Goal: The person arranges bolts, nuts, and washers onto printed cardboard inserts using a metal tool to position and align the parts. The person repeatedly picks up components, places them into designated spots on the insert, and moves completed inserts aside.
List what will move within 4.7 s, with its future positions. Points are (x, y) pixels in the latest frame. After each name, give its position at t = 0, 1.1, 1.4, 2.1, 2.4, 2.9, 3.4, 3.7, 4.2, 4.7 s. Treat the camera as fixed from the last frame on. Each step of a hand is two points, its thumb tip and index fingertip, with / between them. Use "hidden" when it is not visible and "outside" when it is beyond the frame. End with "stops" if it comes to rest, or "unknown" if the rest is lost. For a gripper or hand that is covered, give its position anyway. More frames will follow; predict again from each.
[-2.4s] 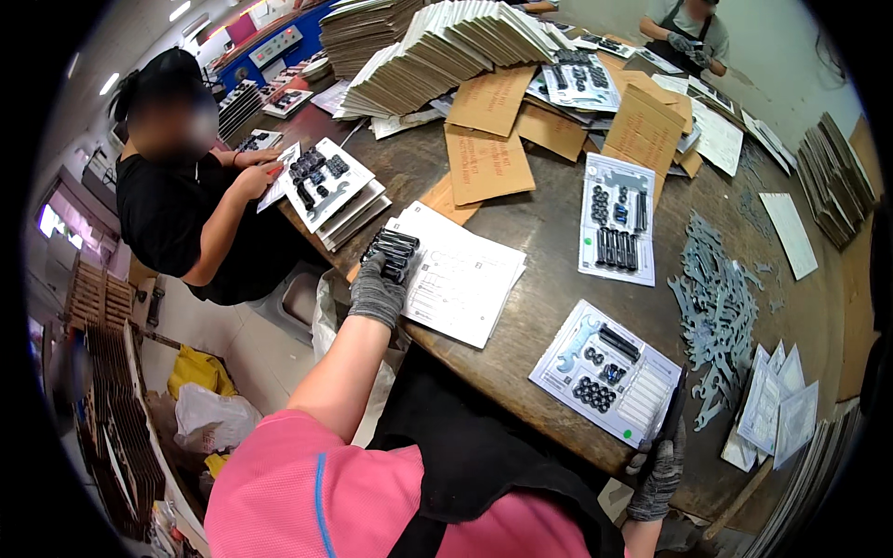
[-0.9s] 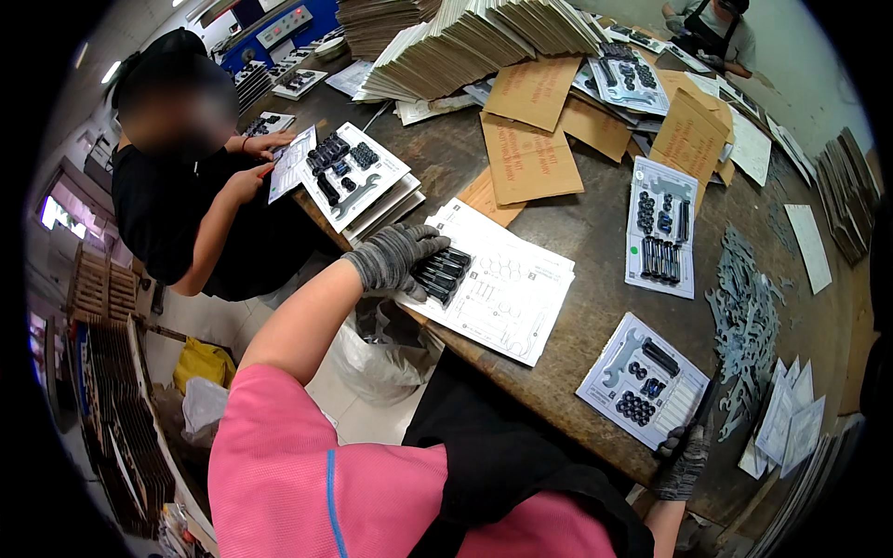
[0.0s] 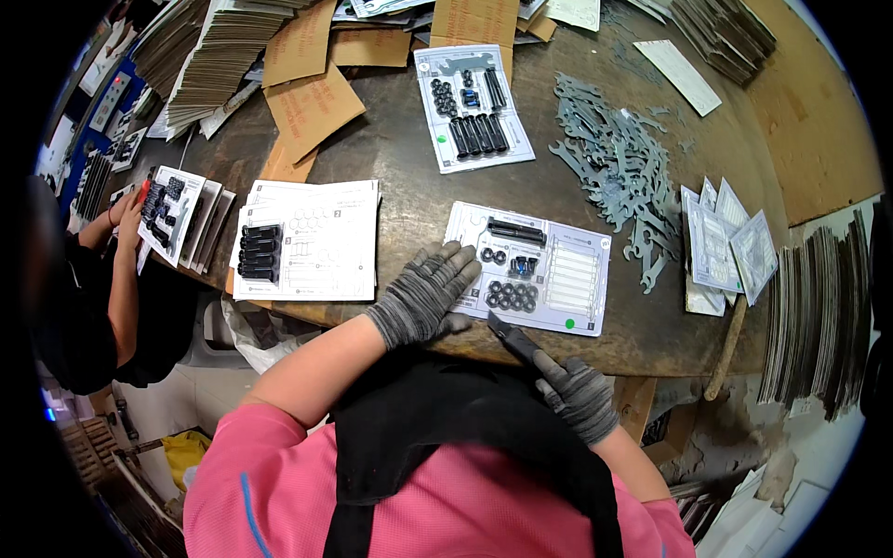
black utility knife: (519, 343) (549, 331) (568, 327) (539, 278) (547, 276) (577, 284) (562, 326) (556, 338) (547, 352) (553, 343)
right hand: (541, 385)/(538, 353) (578, 369)/(570, 339) (600, 365)/(590, 335) (576, 286)/(553, 264) (590, 285)/(564, 265) (617, 296)/(591, 273) (579, 362)/(580, 327) (562, 378)/(569, 346) (554, 388)/(565, 356) (562, 377)/(567, 348)

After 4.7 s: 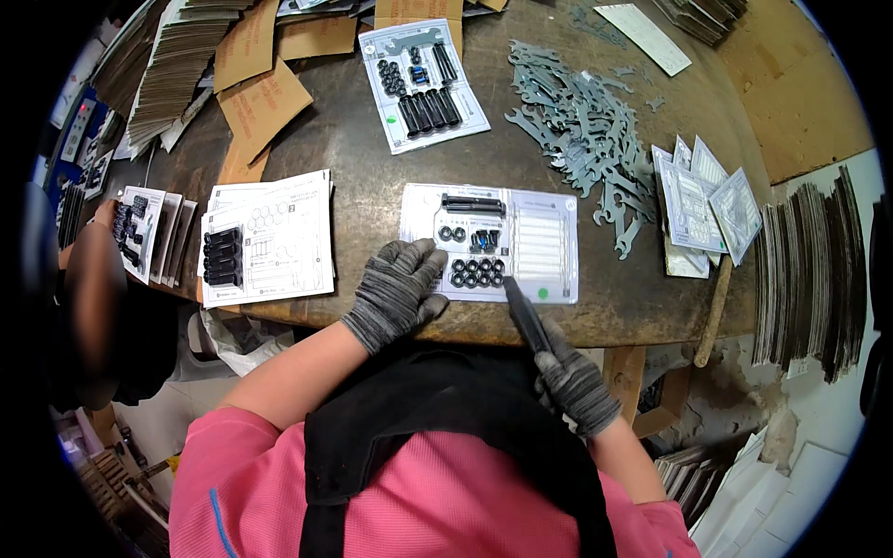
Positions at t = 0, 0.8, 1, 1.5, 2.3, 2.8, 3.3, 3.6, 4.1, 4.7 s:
printed hardware blister card: (488, 244) (486, 243) (489, 247) (468, 248) stops
black utility knife: (527, 318) (532, 234) (525, 244) (515, 221) (558, 274) (594, 250) (554, 287) (566, 315) (591, 265) (585, 251)
pack of black nuts: (477, 273) (477, 273) (477, 273) (477, 273) (477, 273) (477, 273) (477, 273) (538, 249) (548, 244) (266, 195)
left hand: (438, 299)/(440, 254) (465, 348)/(464, 321) (428, 264)/(420, 206) (438, 319)/(431, 287) (467, 261)/(480, 220) (469, 258)/(480, 219) unknown
right hand: (540, 354)/(543, 322) (540, 277)/(546, 243) (534, 278)/(541, 238) (541, 270)/(543, 226) (600, 285)/(576, 270) (620, 283)/(613, 249) (574, 309)/(565, 281) (595, 340)/(583, 311) (601, 297)/(601, 269) (596, 274)/(598, 248)

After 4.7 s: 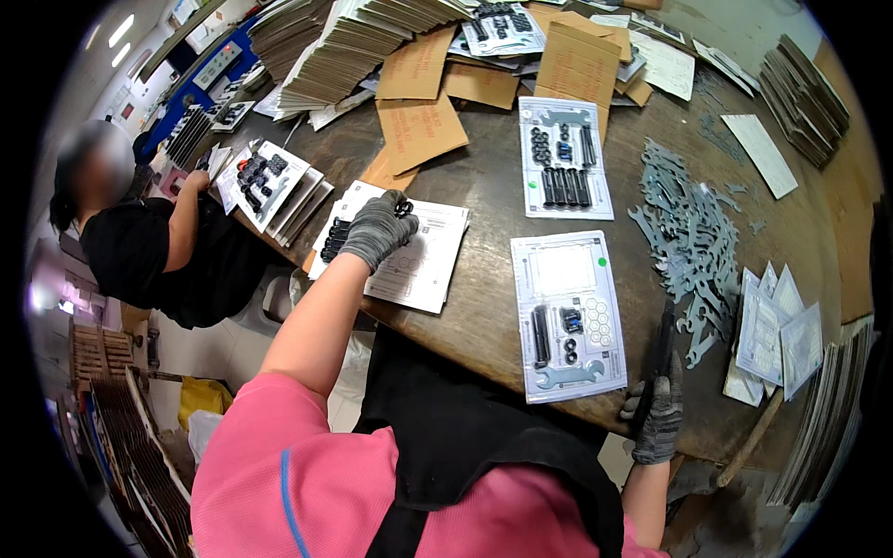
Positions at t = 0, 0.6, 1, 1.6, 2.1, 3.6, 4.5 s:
printed hardware blister card: (568, 317) (568, 317) (568, 317) (568, 317) (568, 317) (557, 301) (555, 301)
black utility knife: (660, 352) (661, 348) (662, 348) (661, 349) (660, 350) (577, 363) (598, 332)
pack of black nuts: (403, 208) (402, 236) (405, 228) (402, 226) stops
left hand: (416, 221)/(405, 203) (389, 237)/(404, 223) (397, 241)/(400, 220) (383, 239)/(394, 218) (372, 215)/(379, 194) (525, 326)/(538, 293) (527, 320)/(540, 291)
right hand: (662, 374)/(671, 353) (666, 370)/(677, 353) (667, 370)/(677, 354) (667, 369)/(677, 352) (666, 367)/(675, 350) (599, 404)/(598, 376) (626, 342)/(617, 323)

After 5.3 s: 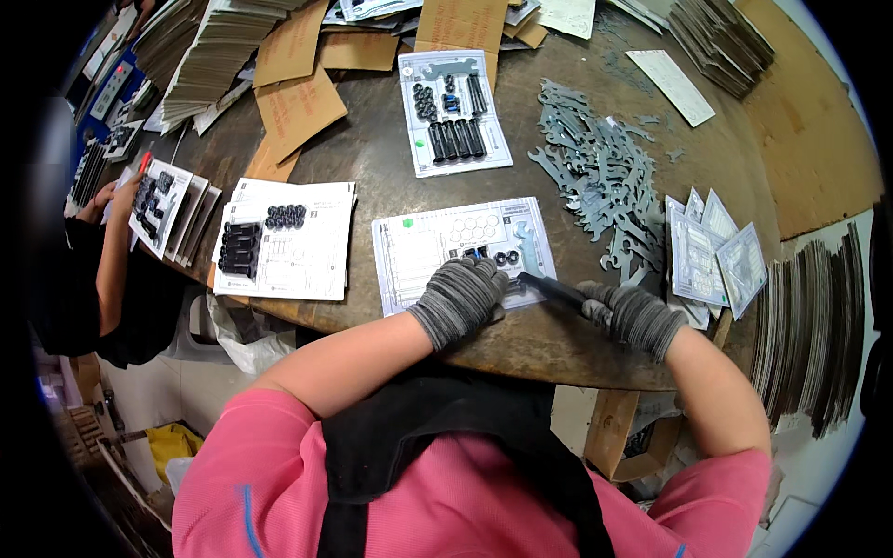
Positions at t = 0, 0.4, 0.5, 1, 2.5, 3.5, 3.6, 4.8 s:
black utility knife: (555, 290) (552, 335) (558, 338) (501, 268) (453, 251) (459, 251) (459, 251) (548, 262)
pair of long black bolts: (509, 286) (512, 284) (499, 281) (422, 265) (299, 233) (308, 277) (308, 277) (284, 275)
left hand: (499, 310)/(495, 285) (501, 293)/(498, 278) (503, 293)/(499, 278) (437, 271)/(436, 259) (291, 253)/(297, 240) (294, 283)/(295, 270) (294, 283)/(295, 269) (424, 286)/(420, 235)
right hand: (585, 306)/(577, 293) (574, 361)/(565, 346) (582, 361)/(575, 344) (509, 314)/(521, 276) (465, 288)/(472, 257) (470, 290)/(476, 262) (470, 290)/(476, 262) (543, 300)/(555, 272)

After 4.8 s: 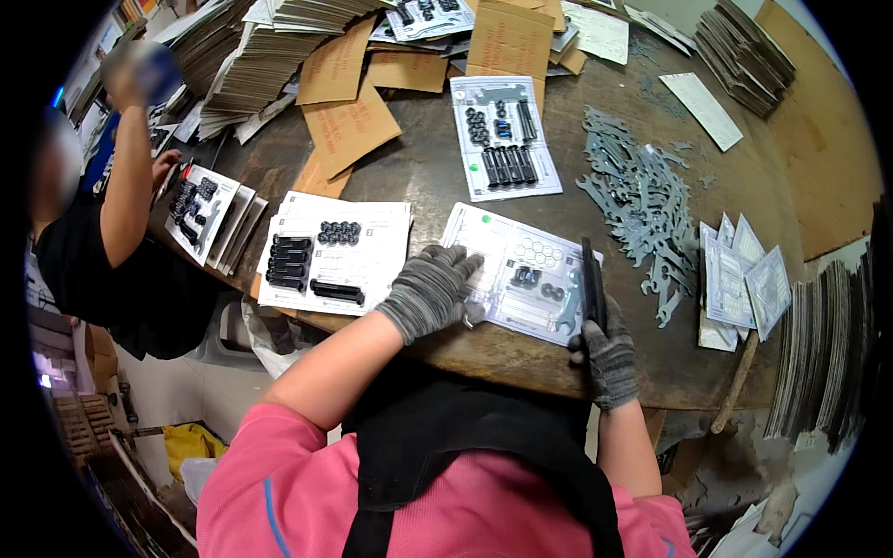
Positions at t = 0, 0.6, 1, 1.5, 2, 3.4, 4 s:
black utility knife: (593, 286) (546, 307) (554, 301) (568, 261) (568, 255) (543, 289) (534, 309)
left hand: (477, 307)/(473, 257) (499, 332)/(510, 312) (498, 329)/(508, 313) (510, 332)/(515, 306) (510, 336)/(513, 310) (512, 329)/(517, 311) (516, 327)/(519, 314)
right hand: (588, 323)/(598, 295) (577, 350)/(567, 320) (603, 327)/(571, 300) (603, 272)/(589, 249) (602, 253)/(581, 239) (551, 322)/(544, 285) (555, 347)/(531, 301)

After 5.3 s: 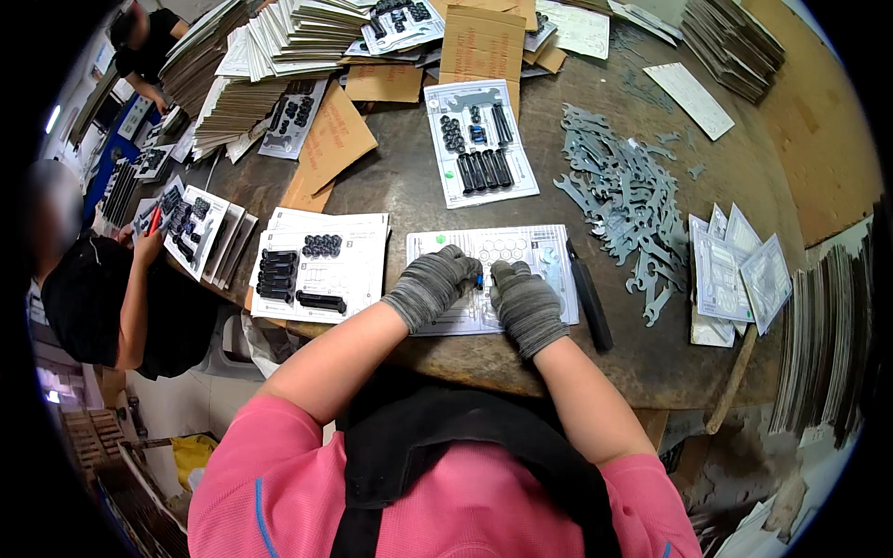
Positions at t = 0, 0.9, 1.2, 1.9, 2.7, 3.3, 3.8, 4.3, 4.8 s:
bunch of small blue-tipped screws: (480, 279) hidden hidden hidden hidden hidden (311, 269) (311, 256) (319, 266)
left hand: (466, 281)/(475, 271) (459, 302)/(464, 292) (473, 300)/(473, 288) (445, 292)/(465, 273) (460, 300)/(475, 270) (320, 270)/(315, 259) (311, 266)/(315, 250) (318, 269)/(318, 251) (294, 262)/(290, 244)
right hand: (500, 288)/(499, 269) (484, 294)/(483, 285) (484, 289)/(485, 279) (488, 285)/(490, 281) (527, 212)/(520, 209) (347, 270)/(347, 264) (348, 259)/(346, 258) (334, 250)/(336, 244) (323, 283)/(320, 268)

